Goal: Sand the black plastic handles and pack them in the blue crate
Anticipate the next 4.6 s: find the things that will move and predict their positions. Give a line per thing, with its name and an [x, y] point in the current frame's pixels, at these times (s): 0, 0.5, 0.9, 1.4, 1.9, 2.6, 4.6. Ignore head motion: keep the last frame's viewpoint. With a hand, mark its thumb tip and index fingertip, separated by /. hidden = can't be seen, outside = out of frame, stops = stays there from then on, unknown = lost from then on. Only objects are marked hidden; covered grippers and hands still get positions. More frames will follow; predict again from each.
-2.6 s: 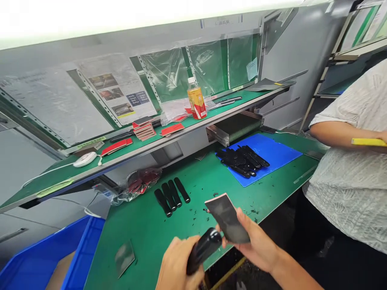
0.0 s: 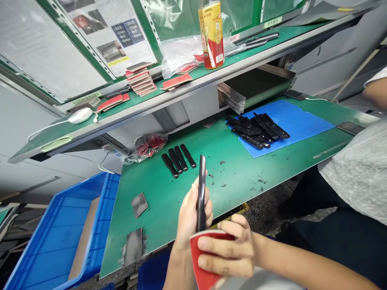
black plastic handle: [201, 197] [187, 219] [194, 204] [175, 223] [186, 231] hidden [189, 153]
red and grey sanding pad: [209, 256] [235, 178] [202, 247] [211, 163] [206, 188] [184, 166] hidden
left hand: [198, 182]/[205, 173] [184, 188]/[191, 182] [197, 186]/[194, 180] [170, 205]/[184, 189] [182, 215]/[190, 210] unknown
right hand: [212, 281]/[201, 252] [243, 183]/[231, 168] [209, 263]/[193, 246] [215, 166]/[205, 158] [204, 208]/[194, 186] [193, 191]/[181, 178] outside

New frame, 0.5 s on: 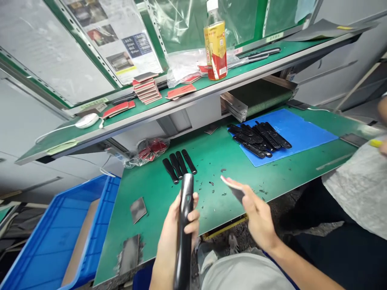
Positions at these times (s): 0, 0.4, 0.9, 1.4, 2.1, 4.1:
black plastic handle: [184, 230] [193, 214] [173, 233] [184, 242] hidden [190, 158]
red and grey sanding pad: [235, 190] [198, 262] [211, 173] [205, 202] [185, 176] hidden
left hand: [183, 198]/[190, 192] [196, 196]/[194, 189] [169, 216]/[184, 199] [180, 226]/[188, 221] unknown
right hand: [242, 196]/[231, 180] [205, 281]/[189, 261] [215, 177]/[205, 168] [202, 222]/[193, 200] [192, 202]/[181, 188] outside

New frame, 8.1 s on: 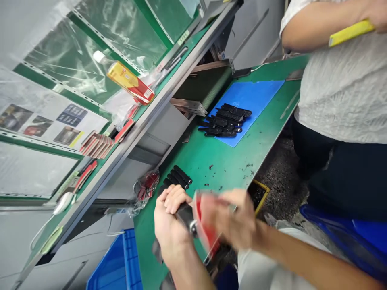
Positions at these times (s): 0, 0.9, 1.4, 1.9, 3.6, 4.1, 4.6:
black plastic handle: [183, 213] [190, 206] [176, 212] [155, 228] [185, 171] stops
black plastic handle: hidden hidden hidden hidden [210, 129] [177, 175] hidden
red and grey sanding pad: [207, 221] [189, 237] [179, 247] [189, 241] hidden [251, 172] [191, 208]
left hand: [175, 189]/[165, 204] [169, 188]/[161, 199] [152, 199]/[159, 184] [123, 228]/[126, 228] [217, 131]/[214, 129] [167, 170]/[170, 169] unknown

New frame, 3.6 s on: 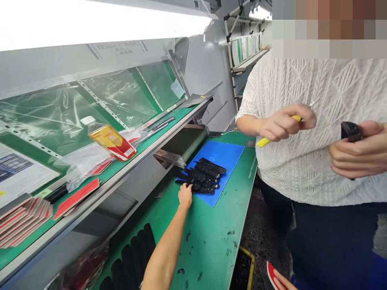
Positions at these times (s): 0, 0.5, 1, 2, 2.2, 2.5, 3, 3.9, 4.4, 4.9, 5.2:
black plastic handle: [187, 183] [137, 263] hidden hidden outside outside outside outside outside outside outside
red and grey sanding pad: hidden [233, 249] outside outside [168, 287] [199, 289] outside outside outside outside hidden
left hand: [195, 186]/[192, 183] [125, 256]/[130, 251] unknown

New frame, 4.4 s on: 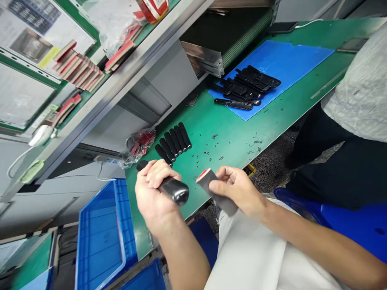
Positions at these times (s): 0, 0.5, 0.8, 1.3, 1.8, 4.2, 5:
black plastic handle: [165, 183] [157, 190] [163, 187] [154, 187] [169, 182] [186, 135] [186, 135]
black plastic handle: [233, 104] [233, 104] [233, 104] [233, 104] [233, 104] [233, 104] [210, 114]
red and grey sanding pad: [216, 192] [216, 192] [200, 238] [220, 167] [200, 214] [302, 181] [374, 190]
left hand: [154, 164]/[146, 177] [145, 167]/[136, 183] [151, 167]/[141, 183] [122, 163]/[129, 157] [145, 152]/[163, 133] [206, 123]/[204, 114] [209, 119]/[204, 112]
right hand: [206, 184]/[214, 181] [209, 187]/[218, 185] [197, 271]/[204, 229] [220, 178]/[212, 154] [202, 232]/[177, 229] [303, 185]/[299, 170] [370, 193]/[361, 178]

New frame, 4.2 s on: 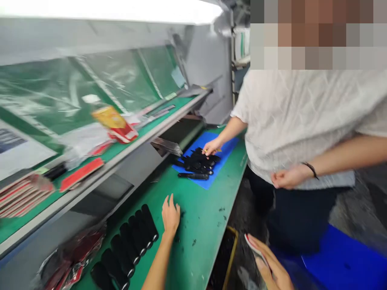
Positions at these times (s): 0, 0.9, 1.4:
black plastic handle: [193, 176] [174, 195] outside
red and grey sanding pad: [256, 251] [297, 237] [252, 231]
left hand: [172, 203]/[168, 194] [173, 201]/[168, 194] outside
right hand: [259, 257]/[251, 239] [296, 241]/[287, 228] [252, 235]/[245, 223]

